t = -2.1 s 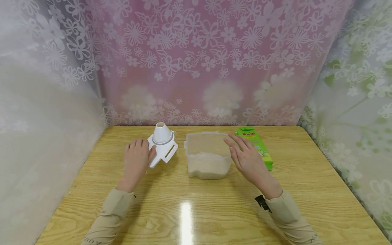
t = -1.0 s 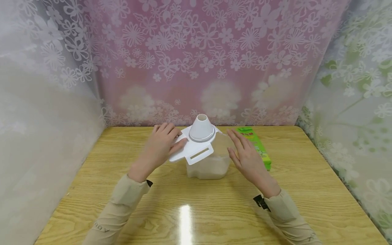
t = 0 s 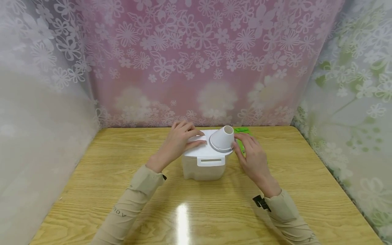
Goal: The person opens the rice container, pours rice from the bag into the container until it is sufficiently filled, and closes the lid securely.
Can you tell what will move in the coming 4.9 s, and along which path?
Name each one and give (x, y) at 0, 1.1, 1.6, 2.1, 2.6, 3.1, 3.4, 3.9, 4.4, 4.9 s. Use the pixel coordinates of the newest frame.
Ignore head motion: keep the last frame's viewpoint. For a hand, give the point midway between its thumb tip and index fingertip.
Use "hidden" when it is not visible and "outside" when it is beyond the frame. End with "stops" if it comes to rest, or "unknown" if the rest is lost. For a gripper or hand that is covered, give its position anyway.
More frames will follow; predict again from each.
left hand: (208, 139) (207, 140) (204, 137) (183, 139) (187, 151) (186, 150) (186, 151) (187, 149) (189, 142) (190, 142)
right hand: (236, 139) (233, 143) (230, 144) (231, 144) (231, 144) (230, 144) (230, 144) (231, 144) (238, 147) (234, 153)

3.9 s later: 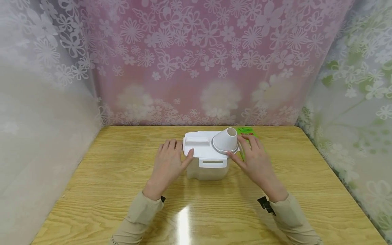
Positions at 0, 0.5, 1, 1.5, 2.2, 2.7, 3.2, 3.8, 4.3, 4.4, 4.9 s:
left hand: (191, 149) (193, 142) (194, 142) (194, 141) (195, 142) (195, 144) (194, 147) (194, 157) (192, 153) (190, 148) (194, 142)
right hand: (237, 145) (243, 147) (239, 153) (238, 154) (238, 153) (238, 156) (236, 155) (233, 142) (233, 140) (233, 142) (223, 150)

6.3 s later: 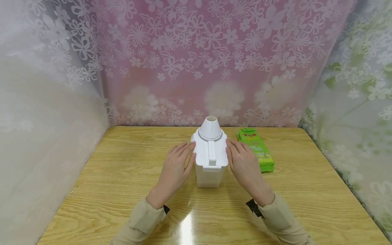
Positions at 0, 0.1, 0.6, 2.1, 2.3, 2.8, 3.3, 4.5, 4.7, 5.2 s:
left hand: (199, 149) (199, 148) (200, 149) (203, 158) (203, 158) (203, 158) (204, 157) (215, 155) stops
right hand: (230, 145) (230, 145) (226, 146) (223, 149) (223, 149) (223, 148) (223, 149) (228, 148) (232, 148) (230, 154)

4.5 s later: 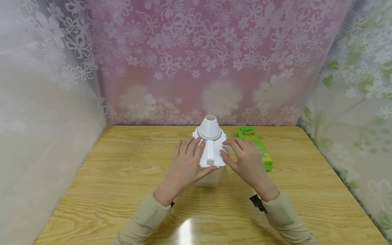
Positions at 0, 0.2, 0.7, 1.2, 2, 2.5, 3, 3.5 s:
left hand: (214, 155) (214, 155) (214, 155) (215, 155) (214, 154) (210, 155) (205, 157) unknown
right hand: (226, 148) (231, 148) (228, 153) (228, 154) (227, 153) (225, 150) (219, 160) unknown

